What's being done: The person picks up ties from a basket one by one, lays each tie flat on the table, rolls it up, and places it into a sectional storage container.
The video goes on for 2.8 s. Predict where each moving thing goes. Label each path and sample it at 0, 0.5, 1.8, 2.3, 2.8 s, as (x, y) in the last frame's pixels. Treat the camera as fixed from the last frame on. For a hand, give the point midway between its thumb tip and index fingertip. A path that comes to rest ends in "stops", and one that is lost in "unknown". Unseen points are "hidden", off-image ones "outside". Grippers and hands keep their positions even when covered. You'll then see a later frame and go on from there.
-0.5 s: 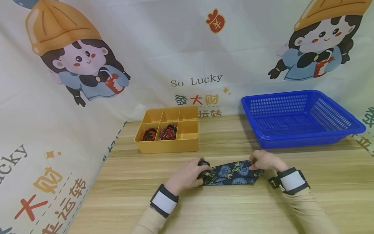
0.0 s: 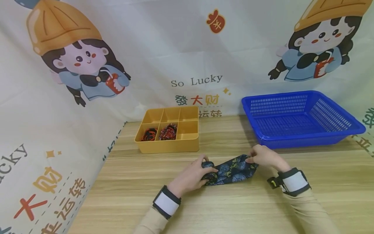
dark blue floral tie: (228, 172) (225, 170) (213, 175) (214, 172) hidden
left hand: (207, 171) (210, 172) (206, 162) (207, 167) unknown
right hand: (239, 158) (227, 150) (205, 156) (206, 155) unknown

